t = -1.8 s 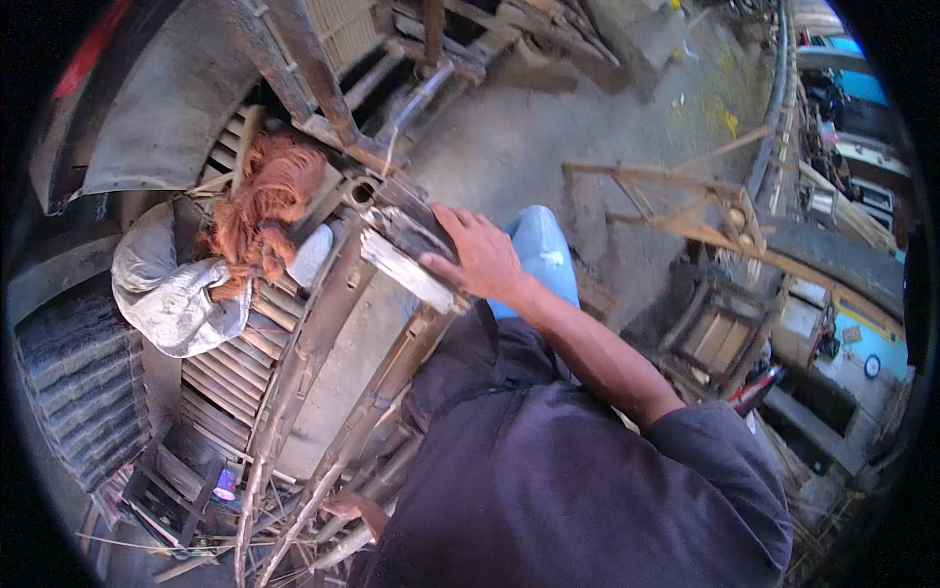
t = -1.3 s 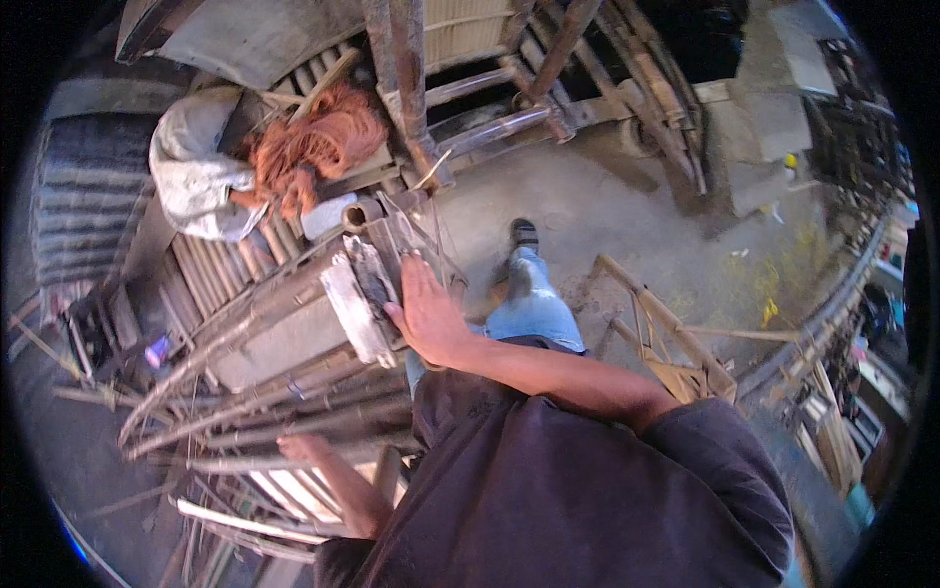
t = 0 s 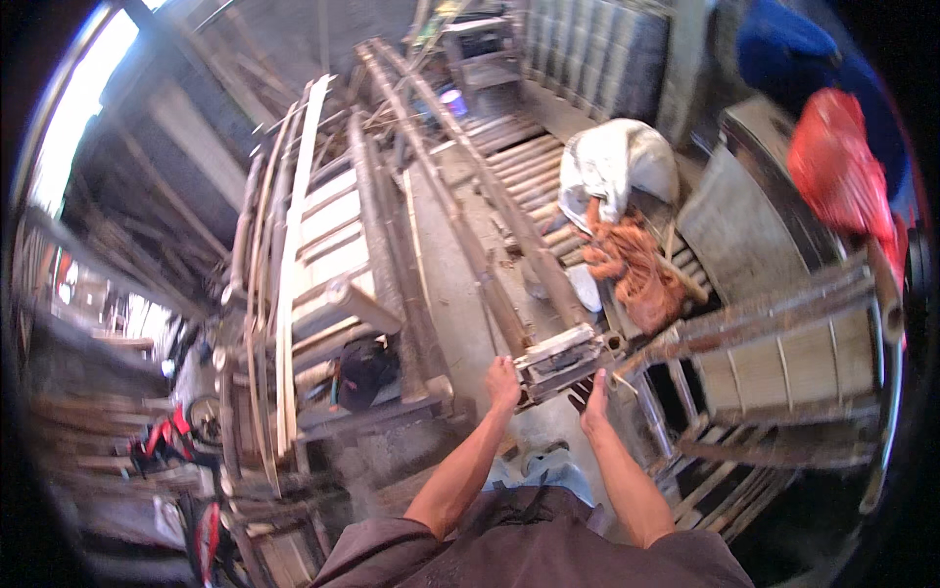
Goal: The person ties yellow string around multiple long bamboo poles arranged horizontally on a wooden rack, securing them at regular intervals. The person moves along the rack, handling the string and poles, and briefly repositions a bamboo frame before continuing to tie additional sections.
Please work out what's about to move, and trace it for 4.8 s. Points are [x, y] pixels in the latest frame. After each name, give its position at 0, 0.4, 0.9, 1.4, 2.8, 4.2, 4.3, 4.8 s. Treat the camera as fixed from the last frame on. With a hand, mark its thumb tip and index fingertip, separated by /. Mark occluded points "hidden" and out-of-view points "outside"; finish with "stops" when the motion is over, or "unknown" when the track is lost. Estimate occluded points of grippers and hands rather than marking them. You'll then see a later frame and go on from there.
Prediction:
left hand: [507, 359]/[506, 365] [420, 486]/[424, 490] outside outside outside outside outside outside
right hand: [602, 370]/[588, 371] [601, 365]/[586, 368] [556, 447]/[557, 448] [434, 428]/[436, 426] unknown

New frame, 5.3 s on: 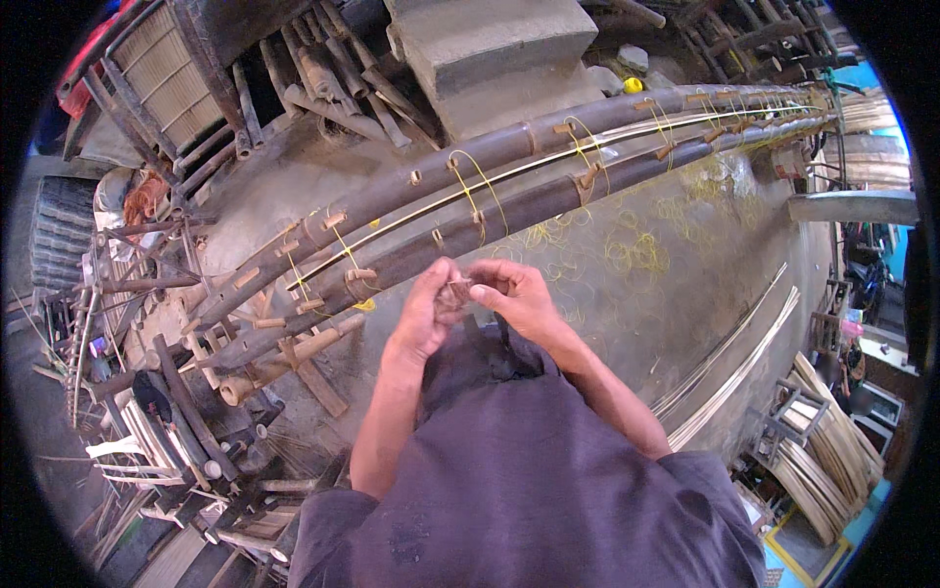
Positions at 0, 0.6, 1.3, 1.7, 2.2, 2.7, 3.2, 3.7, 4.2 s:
bunch of brown rubber bands: [451, 297] [482, 276] [457, 298] [483, 304] [471, 286] [482, 285] [484, 282] [497, 296] [548, 282]
brown rubber band: hidden hidden hidden hidden hidden hidden [509, 276] [597, 169] [594, 173]
left hand: [436, 260]/[444, 279] [478, 247]/[481, 258] [446, 269]/[451, 276] [473, 276]/[479, 282] [472, 259]/[482, 259] [469, 266]/[485, 266] [496, 278]/[493, 269] [495, 275]/[499, 268] [543, 260]/[550, 257]
right hand: [478, 287]/[470, 271] [487, 203]/[489, 199] [506, 235]/[505, 227] [493, 290]/[490, 283] [486, 282]/[486, 266] [504, 287]/[501, 268] [524, 271]/[525, 257] [606, 170]/[610, 162] [565, 284]/[567, 268]

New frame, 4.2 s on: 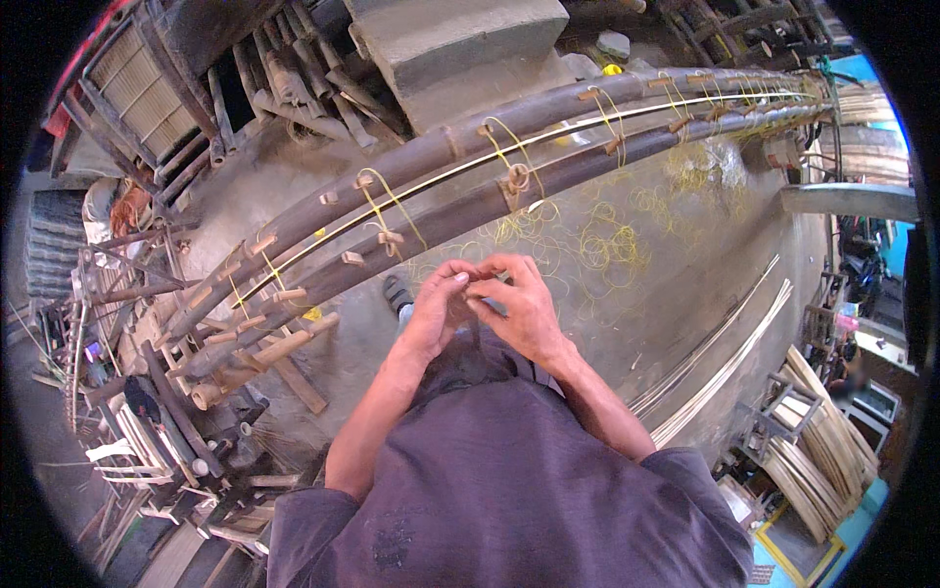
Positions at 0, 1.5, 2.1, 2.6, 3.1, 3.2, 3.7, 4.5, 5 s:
bunch of brown rubber bands: [467, 298] [587, 175] hidden hidden [651, 147] [652, 151] [654, 175] hidden hidden
brown rubber band: hidden [618, 164] [609, 147] stops
left hand: [462, 275]/[471, 272] [600, 164]/[601, 170] [591, 187]/[578, 175] [660, 140]/[658, 144] [656, 143]/[652, 146] [645, 144]/[647, 149] [642, 152]/[654, 156] [658, 160]/[650, 166] [645, 151]/[642, 158]
right hand: [480, 302]/[480, 286] [625, 160]/[632, 148] [619, 169]/[617, 156] [686, 131]/[682, 130] [667, 114]/[667, 112] [677, 123]/[675, 122] [670, 171]/[672, 160] [666, 172]/[661, 166] [675, 164]/[667, 162]

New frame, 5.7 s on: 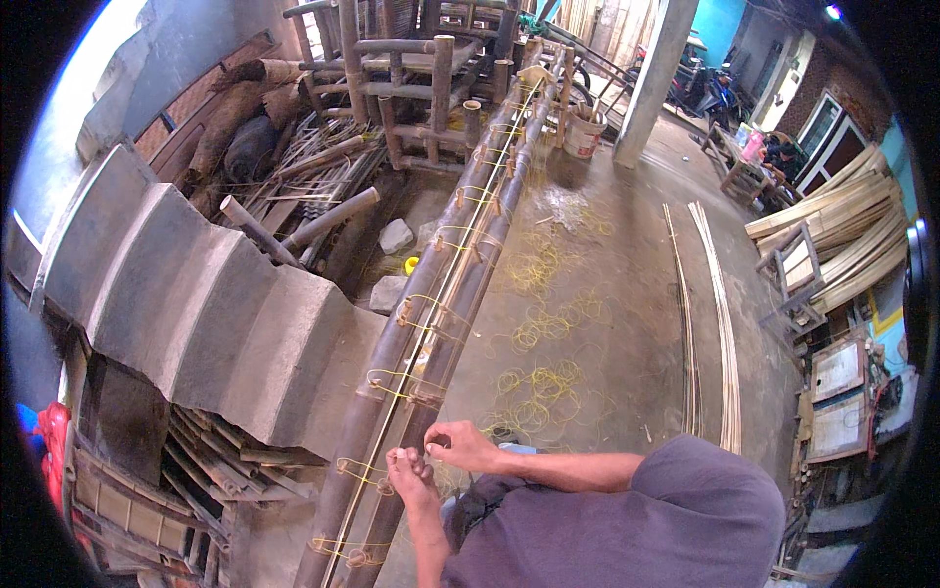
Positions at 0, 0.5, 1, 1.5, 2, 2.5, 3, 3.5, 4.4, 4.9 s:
bunch of brown rubber bands: [420, 467] hidden hidden hidden [457, 411] [441, 378] [446, 354] [489, 375] [477, 354] [463, 374]
brown rubber band: hidden hidden [440, 429] [431, 399] stops
brown rubber band: hidden hidden hidden hidden hidden [452, 376] [477, 352] [472, 344] [464, 330] [464, 330]
left hand: [399, 451]/[402, 453] [415, 445]/[414, 443] [414, 445]/[419, 449] [412, 432]/[415, 424] [443, 408]/[448, 398] [449, 359]/[449, 363] [448, 345]/[444, 347] [467, 376]/[473, 366] [466, 353]/[465, 347] [444, 370]/[448, 360]
right hand: [428, 449]/[426, 442] [423, 441]/[431, 427] [430, 397]/[434, 392] [436, 409]/[440, 397] [473, 402]/[468, 397] [449, 339]/[446, 329] [444, 316]/[434, 307] [503, 361]/[493, 358] [475, 330]/[470, 328] [446, 320]/[437, 312]

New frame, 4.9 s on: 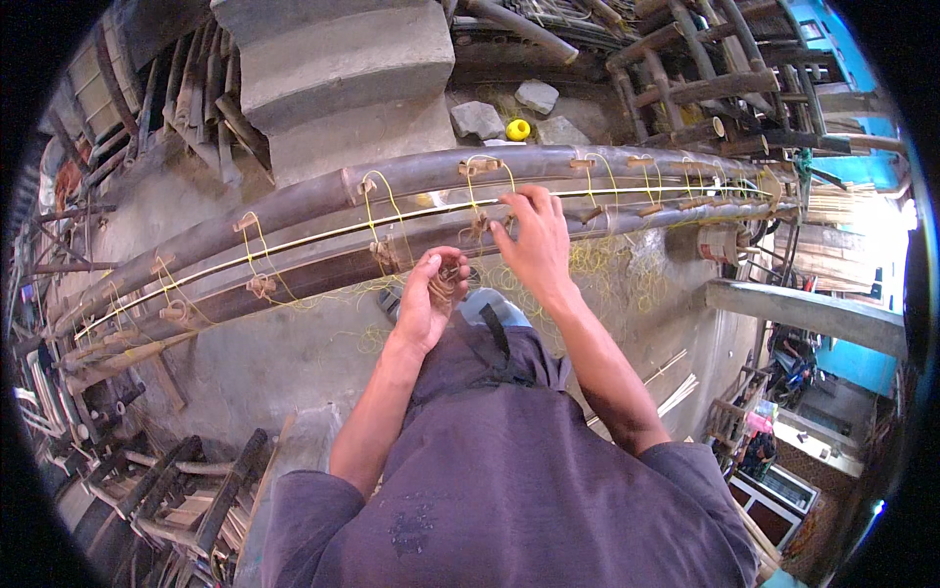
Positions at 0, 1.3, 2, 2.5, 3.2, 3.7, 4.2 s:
bunch of brown rubber bands: [445, 282] [554, 262] [622, 262] [579, 266] [593, 249] [614, 245] [634, 250]
brown rubber band: hidden hidden hidden [609, 240] [624, 234] [652, 214] [652, 214]
left hand: [437, 258]/[452, 254] [544, 232]/[557, 229] [603, 232]/[623, 239] [578, 244]/[577, 251] [610, 243]/[607, 250] [617, 219]/[629, 224] [632, 228]/[638, 237]
right hand: [500, 227]/[504, 211] [607, 249]/[610, 241] [635, 258]/[641, 249] [615, 241]/[615, 239] [625, 231]/[620, 232] [647, 247]/[650, 239] [656, 249]/[657, 243]

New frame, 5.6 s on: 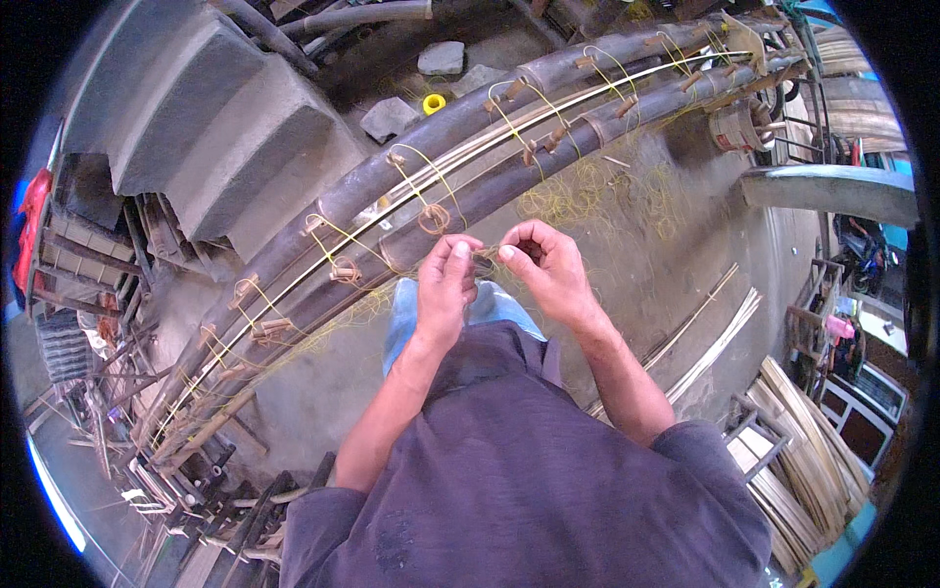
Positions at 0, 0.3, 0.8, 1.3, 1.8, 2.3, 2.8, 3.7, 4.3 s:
bunch of brown rubber bands: [476, 265] [473, 243] [501, 221] [528, 201] [527, 210] [514, 220] [516, 218] [514, 195] [506, 216]
left hand: [466, 251]/[478, 245] [499, 231]/[498, 231] [523, 209]/[520, 240] [552, 188]/[545, 184] [553, 202]/[551, 195] [534, 208]/[525, 204] [534, 207]/[524, 205] [499, 166]/[502, 167] [474, 188]/[516, 175]
right hand: [502, 252]/[503, 248] [506, 236]/[510, 233] [570, 199]/[575, 188] [559, 188]/[558, 188] [565, 192]/[561, 192] [550, 206]/[548, 194] [540, 207]/[537, 204] [538, 150]/[538, 159] [539, 231]/[539, 219]

